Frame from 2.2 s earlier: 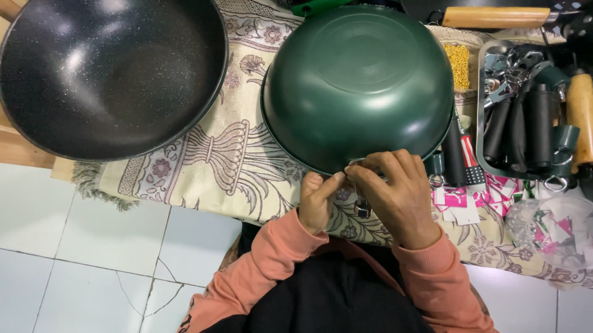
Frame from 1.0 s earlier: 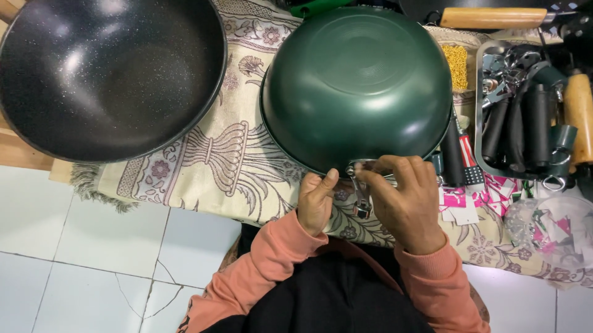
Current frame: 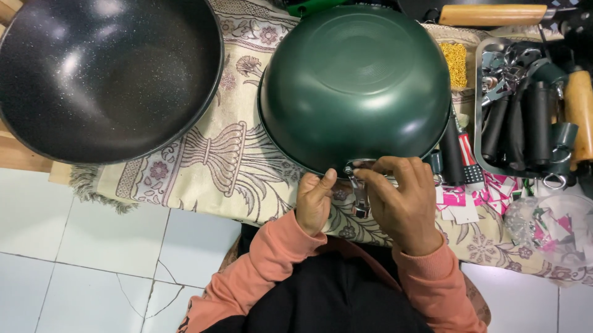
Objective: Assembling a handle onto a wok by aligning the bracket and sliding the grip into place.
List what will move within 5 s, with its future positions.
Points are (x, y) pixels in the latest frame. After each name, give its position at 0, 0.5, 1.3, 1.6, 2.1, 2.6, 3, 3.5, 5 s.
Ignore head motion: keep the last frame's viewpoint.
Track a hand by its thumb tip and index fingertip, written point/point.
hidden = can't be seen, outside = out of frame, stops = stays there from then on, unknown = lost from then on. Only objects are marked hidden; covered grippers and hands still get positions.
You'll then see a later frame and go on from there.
left hand: (334, 176)/(343, 168) (322, 172)/(339, 171) (320, 170)/(336, 169) (323, 171)/(338, 172) (328, 175)/(342, 181) (331, 178)/(346, 183) stops
right hand: (371, 173)/(357, 176) (458, 171)/(448, 168) (410, 198)/(415, 193) (410, 196)/(408, 194) (357, 179)/(368, 175) (359, 168)/(369, 161) (355, 164)/(363, 154) (355, 157)/(361, 145) (359, 157)/(362, 137)

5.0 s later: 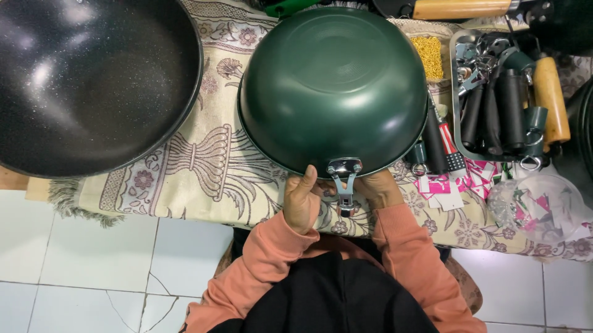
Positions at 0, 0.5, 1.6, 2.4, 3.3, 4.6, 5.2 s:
right hand: (339, 149)/(340, 130) (344, 166)/(343, 145) (392, 180)/(396, 174) (365, 179)/(372, 171) (342, 166)/(342, 161) (339, 165)/(343, 161) (343, 177)/(352, 158)

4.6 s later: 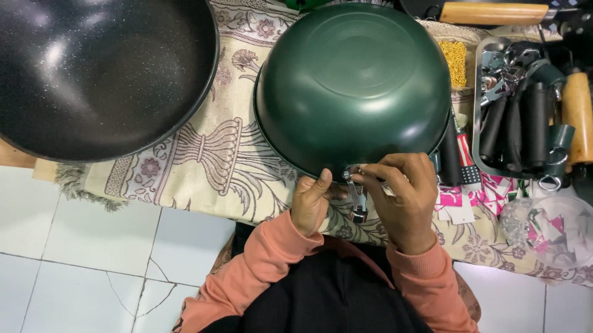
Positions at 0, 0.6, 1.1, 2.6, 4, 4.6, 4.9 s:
right hand: (356, 170)/(362, 166) (359, 183)/(371, 164) (360, 184)/(361, 170) (368, 175)/(361, 170) (369, 181)/(375, 171) (374, 176)/(376, 176) (372, 176)/(376, 173)

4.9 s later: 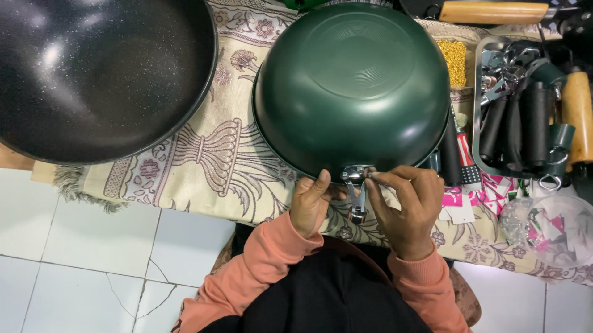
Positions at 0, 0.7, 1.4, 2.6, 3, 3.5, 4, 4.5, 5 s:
green wok with black speckled interior and metal bracket: (352, 92) (352, 93) (353, 92) (352, 94) (352, 94) (351, 96) (351, 98) (351, 100) (361, 104)
left hand: (328, 175)/(343, 177) (329, 176)/(343, 176) (329, 175)/(345, 178) (327, 178)/(342, 180) (326, 179)/(342, 179) (336, 178)/(344, 174) (334, 179)/(342, 178) (320, 188)/(327, 180) (288, 181)/(260, 150)
right hand: (371, 176)/(375, 173) (373, 178)/(378, 173) (372, 176)/(377, 178) (348, 177)/(350, 177) (348, 175)/(350, 182) (407, 180)/(449, 163) (413, 174)/(409, 152) (410, 162)/(397, 142) (414, 171)/(404, 150)

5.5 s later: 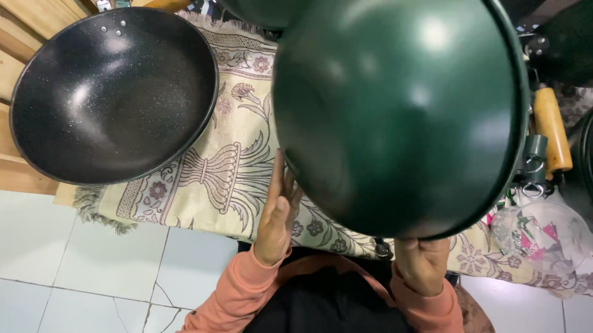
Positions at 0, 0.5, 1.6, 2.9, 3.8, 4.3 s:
green wok with black speckled interior and metal bracket: (398, 113) (300, 145) (318, 131) (318, 116) (311, 113) (312, 114)
left hand: (282, 195)/(278, 152) (243, 195)/(276, 174) (246, 181)/(226, 148) (311, 213)/(315, 191) (393, 197)/(393, 187) (389, 202)/(391, 191)
right hand: (407, 235)/(395, 236) (352, 250)/(338, 249) (346, 217)/(331, 208) (420, 215)/(421, 219) (431, 187)/(449, 173) (422, 192)/(441, 168)

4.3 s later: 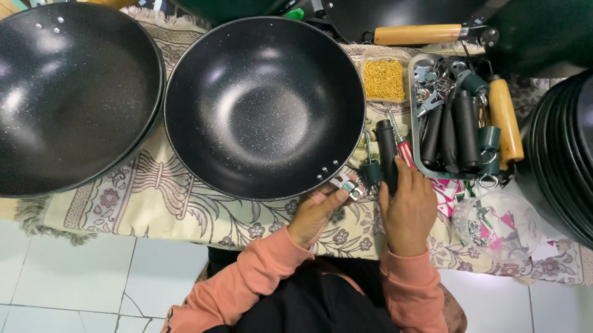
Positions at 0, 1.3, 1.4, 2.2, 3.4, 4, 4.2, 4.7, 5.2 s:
black handle grip: (389, 156) (423, 204) (422, 206) (421, 212) (413, 214) (406, 217) (405, 220) (399, 222) (388, 220)
left hand: (345, 195)/(349, 185) (345, 193)/(347, 189) (346, 193)/(352, 183) (348, 191)/(351, 183) (347, 190)/(347, 188) (348, 189)/(354, 175) stops
right hand: (382, 185)/(397, 159) (442, 200)/(411, 200) (443, 201)/(412, 200) (445, 216)/(434, 207) (447, 224)/(442, 217) (432, 234)/(432, 228) (424, 242)/(438, 234) (413, 243)/(430, 238) (392, 240)/(410, 234)

